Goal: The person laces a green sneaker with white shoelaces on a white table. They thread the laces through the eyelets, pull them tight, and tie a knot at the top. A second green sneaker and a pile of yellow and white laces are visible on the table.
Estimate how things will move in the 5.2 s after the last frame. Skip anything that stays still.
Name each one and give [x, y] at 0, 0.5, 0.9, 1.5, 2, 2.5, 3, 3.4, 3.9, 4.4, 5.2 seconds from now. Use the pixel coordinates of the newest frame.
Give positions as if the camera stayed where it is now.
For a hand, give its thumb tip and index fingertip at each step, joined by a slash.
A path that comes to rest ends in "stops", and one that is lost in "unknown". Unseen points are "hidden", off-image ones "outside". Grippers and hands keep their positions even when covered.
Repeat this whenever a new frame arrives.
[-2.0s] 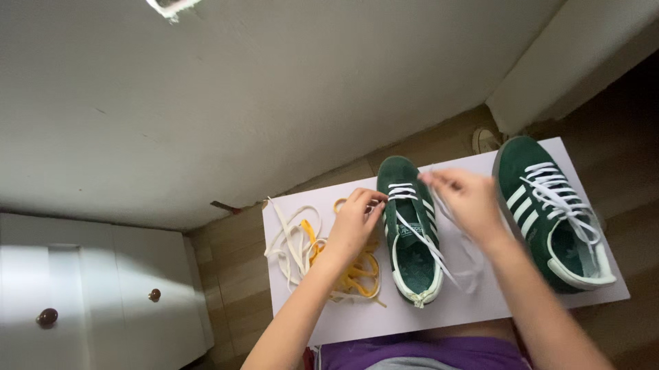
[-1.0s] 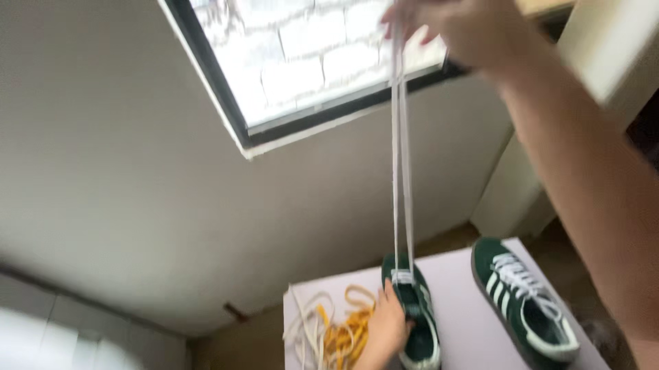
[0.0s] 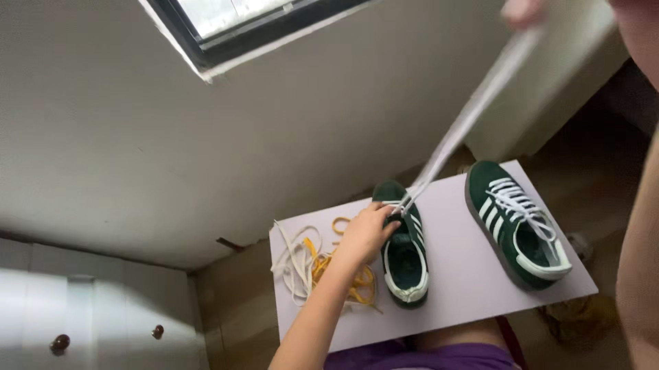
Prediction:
white shoelace: [468, 118] [429, 232] [424, 231] [431, 265] [421, 246] [422, 233] [427, 232] [427, 207] [382, 165] [372, 148] [341, 212]
green sneaker with white stripes: [402, 244] [412, 247] [411, 249] [407, 253] [409, 253] [413, 255] [414, 255] [413, 251] [417, 250] [411, 250] [412, 244]
left hand: [398, 225]/[391, 207] [407, 243]/[389, 212] [407, 247]/[387, 217] [416, 264]/[380, 227] [417, 273]/[384, 229] [404, 271]/[387, 232] [402, 265]/[388, 234] [416, 258]/[407, 220] [412, 234]/[405, 222] [398, 256]/[387, 224] [319, 202]/[330, 209]
right hand: outside/[500, 9] [414, 232]/[435, 229] [418, 229]/[429, 229] [424, 292]/[446, 274] [409, 254]/[431, 242] [412, 221]/[410, 229] [416, 209]/[425, 222] [417, 200]/[420, 210] [366, 143]/[370, 155] [365, 117]/[367, 130] [361, 230]/[354, 240]

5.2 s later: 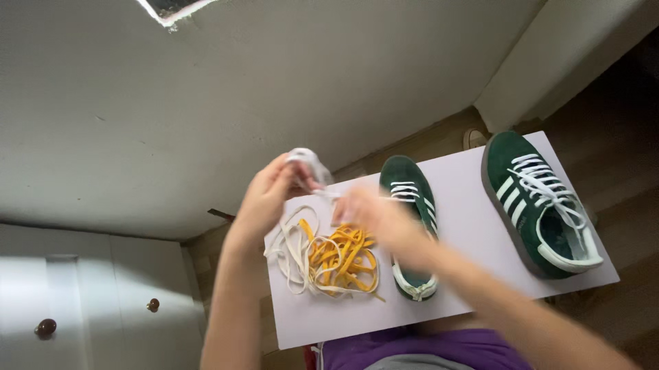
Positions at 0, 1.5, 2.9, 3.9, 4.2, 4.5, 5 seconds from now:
white shoelace: [319, 180] [444, 218] [373, 192] [383, 210] [402, 211] [402, 210] [407, 212]
left hand: [293, 164]/[307, 173] [393, 207]/[380, 199] [359, 144]/[349, 170] [430, 174]/[426, 182] [392, 181]/[396, 178] [405, 193]/[399, 190] [413, 187]/[409, 187]
right hand: [343, 210]/[335, 219] [515, 180]/[509, 183] [311, 288]/[306, 278] [398, 189]/[404, 189] [406, 184]/[412, 195] [410, 180]/[411, 195] [421, 171]/[415, 179]

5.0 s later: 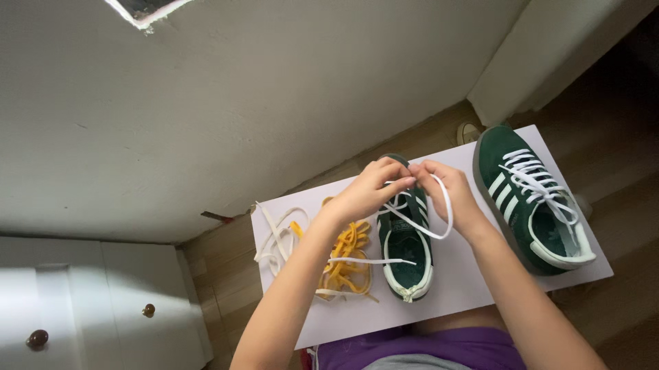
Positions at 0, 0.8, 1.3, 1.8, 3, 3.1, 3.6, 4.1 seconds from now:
white shoelace: [404, 211] [400, 202] [396, 202] [383, 202] stops
left hand: [408, 185]/[405, 185] [397, 179]/[394, 179] [398, 179]/[398, 175] [360, 170]/[357, 170] [379, 181]/[376, 177] [385, 181]/[383, 176] [383, 181]/[379, 180] [379, 173]/[378, 170]
right hand: [417, 169]/[411, 178] [408, 167]/[409, 182] [403, 170]/[400, 185] [423, 182]/[426, 177] [399, 164]/[396, 167] [388, 172]/[390, 181] [389, 177]/[389, 190] [388, 176]/[386, 186]

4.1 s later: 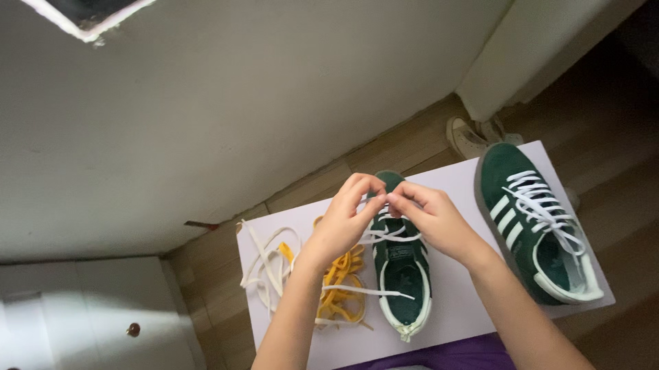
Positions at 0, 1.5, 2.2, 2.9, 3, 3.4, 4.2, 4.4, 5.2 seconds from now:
right hand: [393, 201]/[390, 211] [395, 207]/[396, 221] [441, 191]/[431, 190] [404, 208]/[400, 214] [401, 208]/[397, 215] [396, 207]/[394, 216] [395, 206]/[394, 216] [395, 206]/[393, 215] [401, 201]/[400, 211]

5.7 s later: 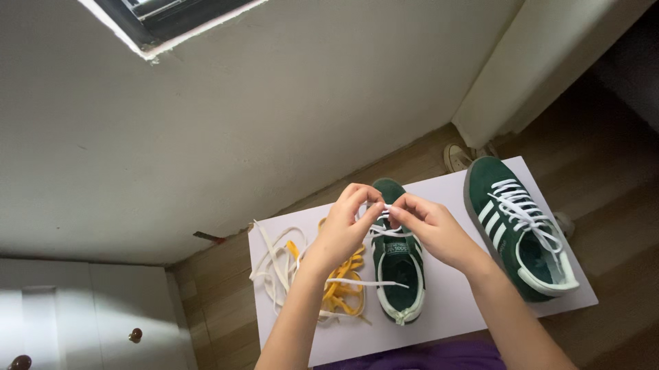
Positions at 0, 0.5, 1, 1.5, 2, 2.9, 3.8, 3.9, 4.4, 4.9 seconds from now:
white shoelace: [385, 228] [386, 230] [385, 228] [382, 227] [381, 227] [381, 226] [383, 223] [388, 226] [393, 216] [386, 209]
left hand: [380, 207]/[379, 202] [387, 210]/[385, 205] [386, 210]/[383, 203] [384, 210]/[382, 204] [385, 209]/[381, 204] [384, 207]/[380, 204] [376, 197]/[375, 195] [390, 203]/[384, 201] [400, 194]/[394, 196] [386, 184]/[381, 182]
right hand: [393, 212]/[391, 223] [396, 215]/[391, 224] [396, 215]/[391, 225] [393, 214]/[389, 224] [393, 213]/[389, 224] [393, 211]/[389, 221] [406, 200]/[402, 218] [406, 199]/[401, 216] [418, 196]/[411, 214] [427, 193]/[420, 212]

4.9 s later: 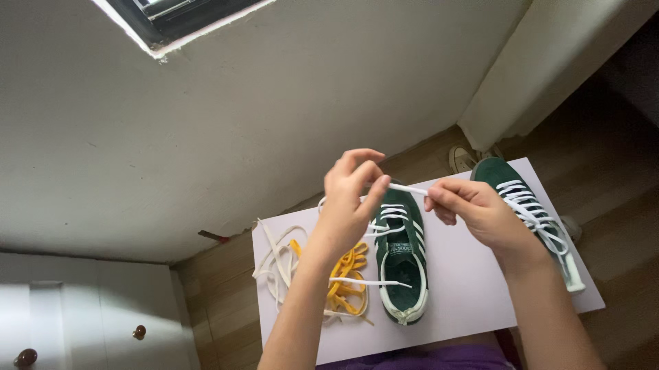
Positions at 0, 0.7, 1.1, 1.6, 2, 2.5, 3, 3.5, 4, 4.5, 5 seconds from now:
white shoelace: [391, 208] [398, 209] [398, 211] [394, 213] [403, 208] [402, 207] [400, 206] [399, 207] [397, 207] [398, 205] [424, 199]
left hand: [392, 181]/[386, 180] [398, 183]/[391, 186] [404, 180]/[394, 186] [400, 172]/[395, 178] [404, 222]/[399, 214] [398, 231]/[396, 224] [398, 234]/[396, 227] [403, 234]/[399, 226] [403, 233]/[399, 225] [395, 228]/[390, 222] [394, 226]/[388, 221]
right hand: [434, 191]/[426, 211] [429, 198]/[420, 208] [416, 199]/[419, 188] [418, 212]/[420, 212] [420, 214]/[420, 212] [420, 212]/[423, 210] [416, 216]/[422, 214] [413, 222]/[418, 220] [409, 222]/[411, 220] [418, 214]/[419, 213] [476, 170]/[479, 165]

